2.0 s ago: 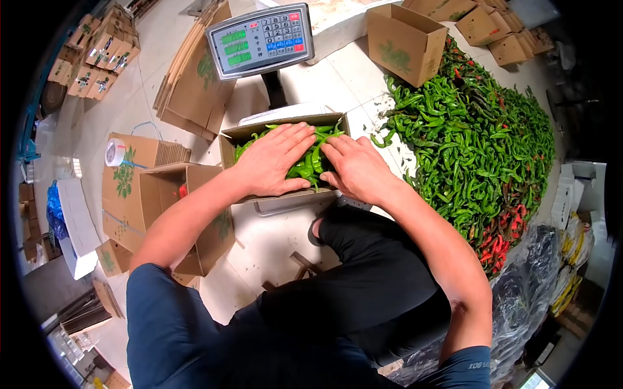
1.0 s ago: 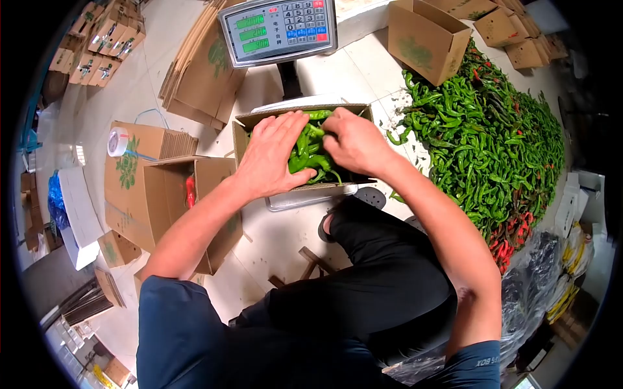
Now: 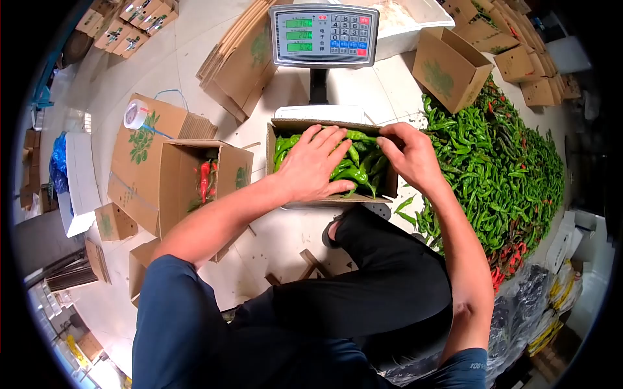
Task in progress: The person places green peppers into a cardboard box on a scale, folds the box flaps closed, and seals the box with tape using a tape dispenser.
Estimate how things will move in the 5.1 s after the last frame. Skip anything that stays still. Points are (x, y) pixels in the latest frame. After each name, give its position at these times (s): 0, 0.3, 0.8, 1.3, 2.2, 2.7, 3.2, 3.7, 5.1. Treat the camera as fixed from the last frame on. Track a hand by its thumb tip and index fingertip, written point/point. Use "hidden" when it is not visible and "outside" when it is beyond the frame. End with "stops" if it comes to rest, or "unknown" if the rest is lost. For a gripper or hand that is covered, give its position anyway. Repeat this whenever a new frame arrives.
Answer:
cardboard box of green peppers: (331, 160) (335, 155) (335, 155) (335, 155) (332, 156) (332, 165) (326, 171) (332, 174) (332, 165)
left hand: (350, 184)/(349, 139) (366, 189)/(390, 151) (352, 188)/(373, 158) (360, 188)/(379, 164) (277, 154)/(260, 148) (271, 156)/(259, 161) (240, 247)/(235, 230) (267, 167)/(264, 160) (273, 159)/(269, 146)
right hand: (381, 142)/(383, 135) (409, 169)/(413, 163) (436, 190)/(438, 186) (430, 200)/(431, 195) (388, 165)/(398, 160) (393, 181)/(401, 180) (387, 191)/(392, 178) (397, 189)/(400, 185) (393, 179)/(399, 178)

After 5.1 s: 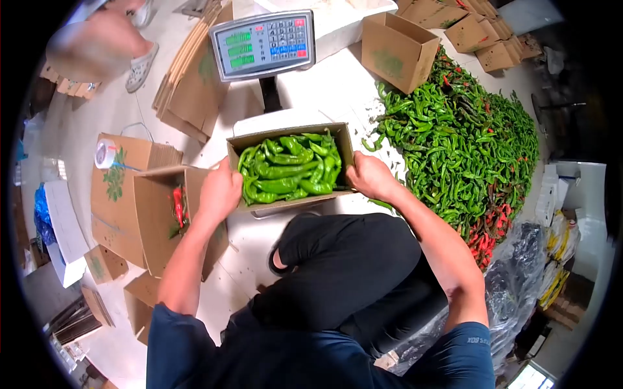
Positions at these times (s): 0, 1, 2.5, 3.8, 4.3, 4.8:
left hand: (233, 172)/(229, 161) (240, 175)/(226, 157) (314, 189)/(330, 155) (325, 181)/(320, 137) (322, 181)/(315, 147) (318, 170)/(314, 163)
right hand: (351, 168)/(358, 165) (353, 167)/(359, 167) (350, 167)/(345, 147) (336, 174)/(339, 142) (328, 179)/(329, 135) (329, 177)/(328, 136)

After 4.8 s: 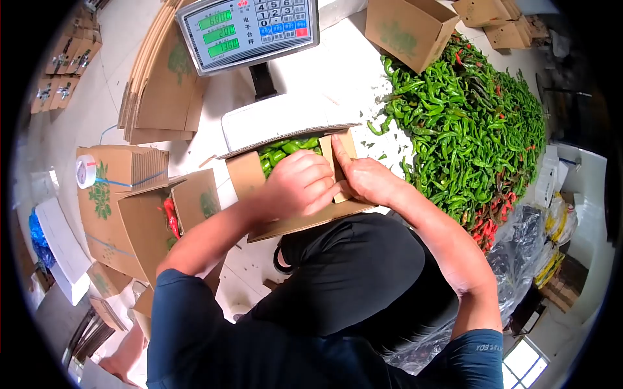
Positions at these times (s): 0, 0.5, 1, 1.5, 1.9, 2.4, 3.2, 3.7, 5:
left hand: (331, 187)/(326, 181) (284, 182)/(283, 157) (314, 198)/(310, 153) (316, 199)/(308, 152) (316, 198)/(304, 152) (316, 202)/(315, 158) (309, 211)/(321, 191) (305, 208)/(310, 164) (300, 190)/(304, 157)
right hand: (341, 186)/(338, 136) (341, 192)/(341, 140) (340, 191)/(339, 139) (348, 182)/(338, 142) (338, 185)/(334, 141) (341, 186)/(334, 138) (348, 192)/(330, 159) (335, 226)/(342, 168) (329, 158)/(335, 138)

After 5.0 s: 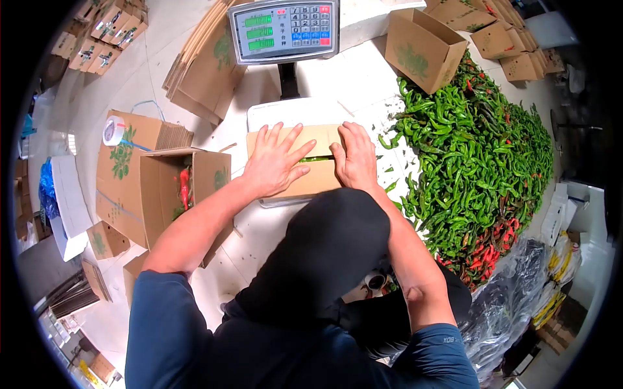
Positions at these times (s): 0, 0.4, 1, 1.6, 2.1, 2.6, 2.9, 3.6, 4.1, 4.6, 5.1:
cardboard box of green peppers: (304, 160) (304, 153) (311, 156) (305, 155) (303, 159) (285, 159) (283, 159) (281, 161) (286, 156) (292, 158) (299, 158)
left hand: (306, 169)/(314, 141) (306, 163)/(314, 136) (310, 165)/(311, 131) (306, 164)/(314, 136) (313, 130)/(298, 126) (307, 132)/(300, 131) (304, 131)/(301, 132) (299, 136)/(299, 134) (301, 127)/(292, 129) (301, 130)/(285, 130) (305, 131)/(297, 132)
right hand: (335, 145)/(342, 129) (336, 138)/(345, 121) (348, 132)/(360, 114) (351, 133)/(359, 121) (351, 134)/(358, 121) (321, 140)/(331, 126) (310, 130)/(323, 129) (309, 123)/(320, 130) (310, 122)/(319, 126) (310, 122)/(319, 127) (311, 125)/(320, 132)

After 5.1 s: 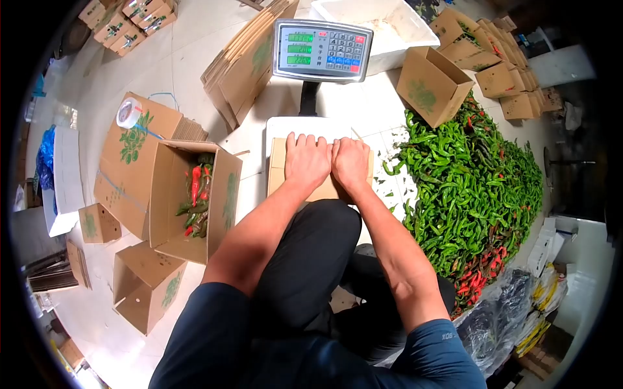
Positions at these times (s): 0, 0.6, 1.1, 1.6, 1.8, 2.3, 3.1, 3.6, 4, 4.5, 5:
yellow tape dispenser: (369, 297) (369, 297) (369, 297) (370, 290) (369, 290) (413, 200) (340, 170) (332, 167) (328, 166) (315, 168) (301, 164)
left hand: (329, 147)/(320, 146) (332, 147)/(323, 143) (341, 149)/(330, 142) (344, 148)/(331, 140) (345, 149)/(334, 141) (334, 145)/(328, 141) (326, 144)/(323, 140) (287, 149)/(304, 159) (285, 157)/(289, 158) (242, 156)/(248, 161) (247, 157)/(251, 162)
right hand: (334, 142)/(340, 149) (348, 151)/(350, 139) (416, 277)/(416, 281) (370, 300)/(376, 300) (369, 298)/(373, 297) (418, 220)/(423, 200) (346, 178)/(349, 161) (333, 182)/(339, 163) (327, 186)/(343, 155) (321, 186)/(339, 158) (307, 184)/(326, 152)

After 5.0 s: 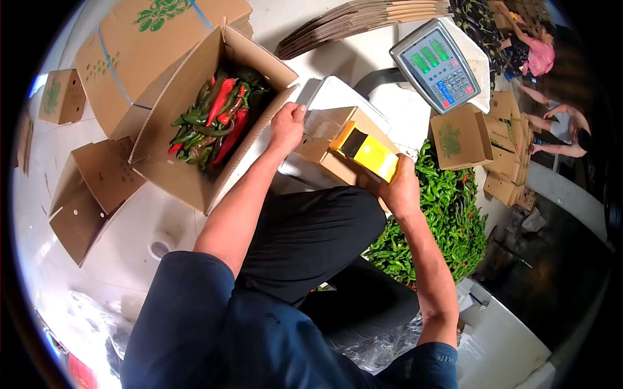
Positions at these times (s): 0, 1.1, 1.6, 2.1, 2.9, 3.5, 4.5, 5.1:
cardboard box of green peppers: (343, 149) (350, 149) (351, 147) (361, 156) (366, 161) (366, 163) (363, 157) (352, 165)
yellow tape dispenser: (365, 154) (366, 154) (369, 154) (388, 171) (403, 183) (411, 195) (413, 191) hidden
left hand: (304, 106)/(301, 112) (301, 87)/(325, 83) (340, 170)/(367, 125) (342, 166)/(363, 130) (377, 187)/(404, 148) (376, 187)/(404, 157) (384, 189)/(406, 153) (381, 203)/(393, 187)
right hand: (365, 178)/(396, 161) (369, 179)/(397, 158) (377, 179)/(398, 161) (402, 193)/(414, 177) (415, 201)/(423, 189) (422, 211)/(429, 197) (422, 196)/(417, 178) (385, 177)/(387, 161)

